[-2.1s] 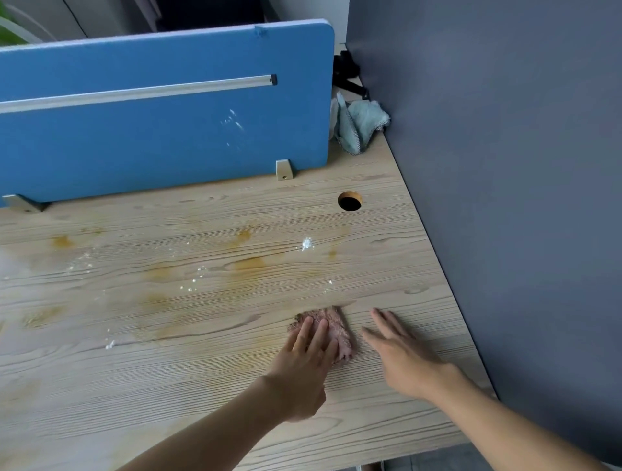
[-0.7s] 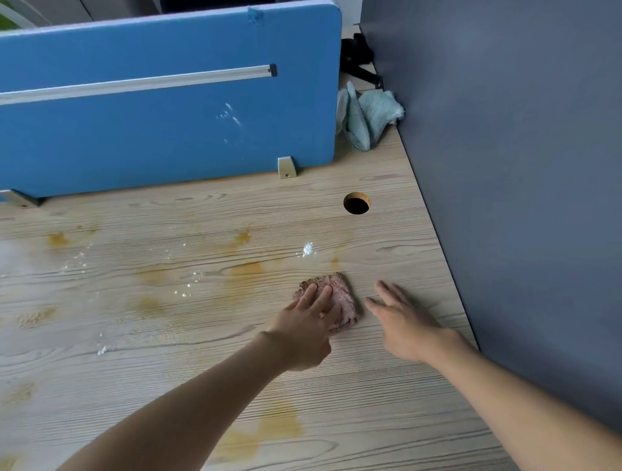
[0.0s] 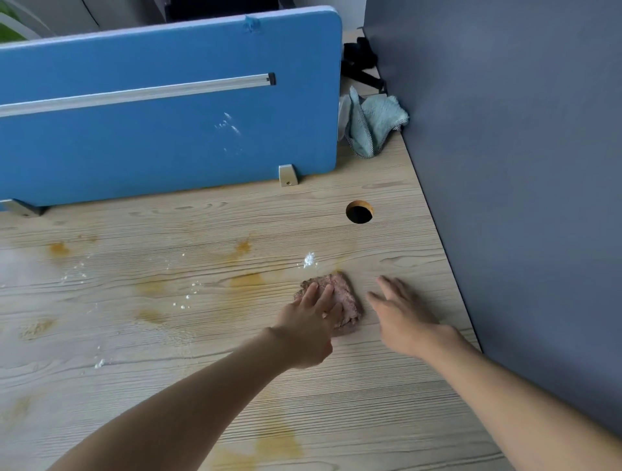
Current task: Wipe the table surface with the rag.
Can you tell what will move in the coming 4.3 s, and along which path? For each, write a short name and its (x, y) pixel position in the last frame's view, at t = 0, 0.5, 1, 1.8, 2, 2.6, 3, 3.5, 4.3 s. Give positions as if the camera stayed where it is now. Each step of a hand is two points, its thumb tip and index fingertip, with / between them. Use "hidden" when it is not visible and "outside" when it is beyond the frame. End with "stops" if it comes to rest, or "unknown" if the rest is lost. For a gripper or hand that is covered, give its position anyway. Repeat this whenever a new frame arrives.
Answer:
pinkish-brown rag: (331, 302) (333, 283) (330, 276) (336, 247) (335, 242) (335, 223) (332, 216) (326, 206) (312, 204)
left hand: (334, 336)/(342, 295) (337, 320)/(343, 279) (333, 312)/(340, 272) (339, 280)/(343, 242) (339, 274)/(342, 237) (340, 255)/(342, 221) (339, 245)/(340, 213) (331, 237)/(332, 203) (323, 231)/(317, 202)
right hand: (388, 316)/(367, 285) (391, 306)/(366, 280) (390, 284)/(366, 262) (392, 274)/(362, 240) (387, 270)/(362, 235) (384, 264)/(362, 232) stops

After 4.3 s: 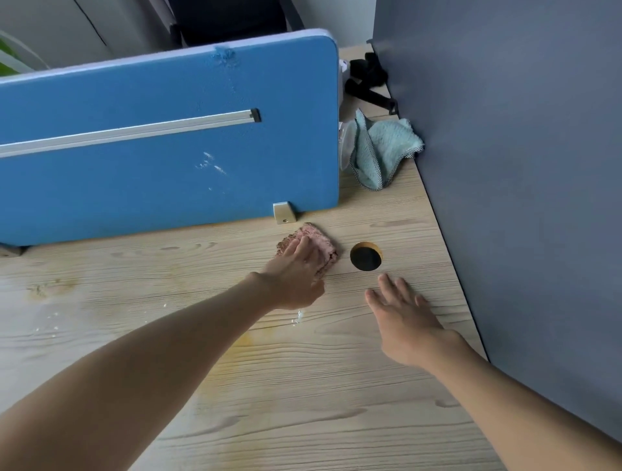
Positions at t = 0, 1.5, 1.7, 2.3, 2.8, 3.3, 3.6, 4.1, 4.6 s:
pinkish-brown rag: (310, 248) (291, 273) (277, 294) (283, 299) (282, 309) (270, 330) (281, 325) (283, 333) (277, 355)
left hand: (323, 280)/(316, 244) (298, 307)/(307, 272) (280, 331)/(292, 292) (289, 333)/(302, 300) (287, 352)/(298, 309) (272, 374)/(288, 330) (286, 369)/(301, 323) (286, 379)/(303, 333) (279, 402)/(300, 354)
right hand: (393, 323)/(368, 283) (356, 356)/(336, 309) (355, 356)/(336, 309) (360, 363)/(336, 317) (362, 386)/(331, 334) (360, 382)/(330, 334) (361, 424)/(325, 373) (353, 416)/(324, 373) (359, 467)/(325, 403)

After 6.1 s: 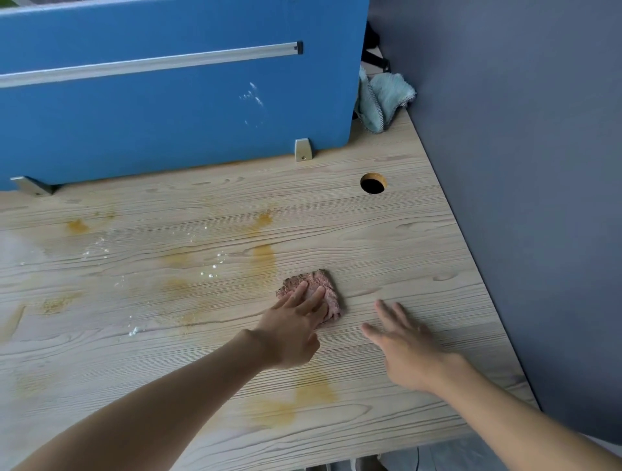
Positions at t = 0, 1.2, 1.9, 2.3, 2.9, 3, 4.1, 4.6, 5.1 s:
pinkish-brown rag: (310, 296) (322, 289) (297, 348) (307, 354) (312, 365) (319, 359) (322, 405) (339, 420) (343, 420)
left hand: (315, 334)/(327, 295) (325, 323)/(339, 290) (296, 392)/(315, 346) (304, 398)/(326, 352) (311, 409)/(334, 363) (319, 402)/(341, 359) (317, 455)/(345, 405) outside/(360, 419) outside/(257, 459)
right hand: (400, 351)/(360, 318) (390, 331)/(359, 300) (401, 397)/(359, 354) (406, 405)/(362, 360) (410, 434)/(359, 383) (409, 435)/(359, 383) (429, 435)/(392, 382) (430, 441)/(392, 384) (377, 449)/(323, 424)

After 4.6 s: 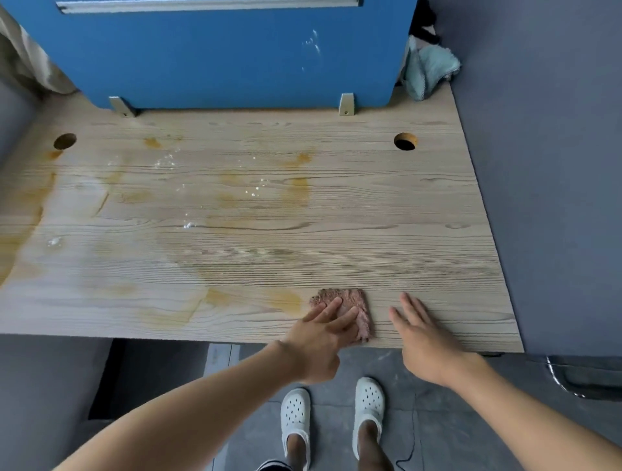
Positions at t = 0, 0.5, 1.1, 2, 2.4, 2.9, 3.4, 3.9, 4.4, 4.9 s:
pinkish-brown rag: (342, 315) (346, 314) (310, 328) (289, 312) (280, 309) (297, 308) (286, 297) (273, 282) (270, 273) (289, 274)
left hand: (334, 351)/(360, 319) (256, 354)/(271, 332) (234, 341)/(242, 338) (224, 353)/(258, 321) (216, 352)/(244, 322) (219, 346)/(244, 326) (217, 344)/(244, 327) (223, 338)/(244, 332) stops
right hand: (416, 343)/(392, 299) (371, 339)/(329, 314) (328, 347)/(320, 338) (291, 346)/(278, 320) (287, 339)/(287, 332) (307, 344)/(306, 327) (280, 328)/(290, 317) (273, 316)/(271, 283) (269, 302)/(272, 276) (288, 303)/(295, 283)

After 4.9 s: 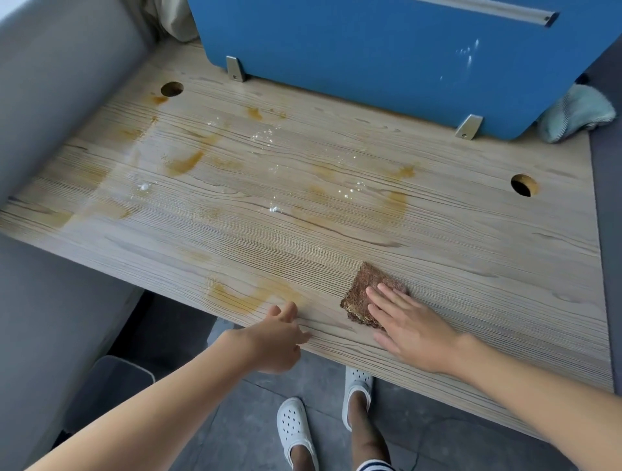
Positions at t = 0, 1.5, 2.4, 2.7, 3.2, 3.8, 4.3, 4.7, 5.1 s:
pinkish-brown rag: (373, 294) (366, 254) (369, 239) (370, 236) (368, 225) (377, 225) (371, 213) (381, 211) (388, 206)
left hand: (290, 344)/(309, 335) (387, 292)/(385, 250) (391, 269)/(383, 238) (396, 261)/(379, 239) (397, 251)/(383, 221) (401, 251)/(388, 222) (404, 239)/(391, 213) (411, 238)/(397, 212) (414, 232)/(404, 205)
right hand: (370, 328)/(371, 304) (445, 273)/(421, 243) (446, 259)/(418, 231) (449, 247)/(421, 220) (442, 246)/(421, 219) (449, 226)/(425, 222) (441, 224)/(425, 219) (447, 218)/(422, 205) (442, 218)/(423, 205)

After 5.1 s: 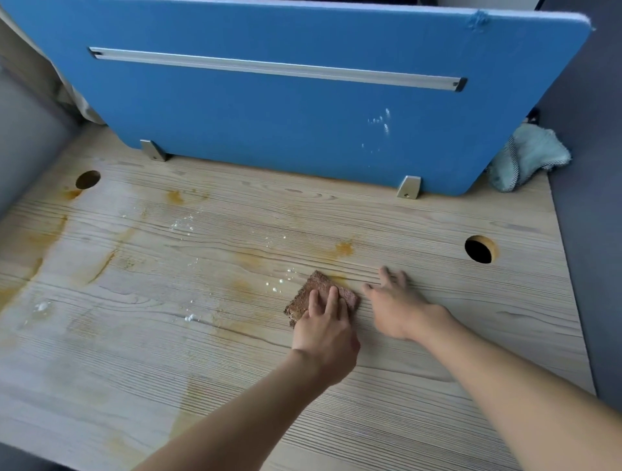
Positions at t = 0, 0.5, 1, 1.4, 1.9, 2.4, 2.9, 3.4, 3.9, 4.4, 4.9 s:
pinkish-brown rag: (321, 299) (317, 278) (325, 275) (331, 267) (330, 252) (343, 246) (347, 228) (359, 218) (352, 200) (345, 208) (332, 202)
left hand: (352, 332)/(341, 293) (344, 301)/(335, 271) (354, 300)/(346, 270) (360, 287)/(351, 259) (364, 272)/(352, 245) (370, 268)/(361, 238) (374, 250)/(371, 221) (375, 239)/(380, 211) (371, 225)/(371, 189) (362, 239)/(364, 202) (340, 229)/(345, 196)
right hand: (385, 308)/(366, 287) (382, 291)/(374, 281) (395, 285)/(367, 259) (391, 288)/(368, 260) (401, 273)/(381, 260) (398, 267)/(385, 262) (402, 266)/(387, 259) (402, 262)/(383, 255) (410, 266)/(383, 247) (372, 271)/(359, 248) (379, 269)/(358, 245)

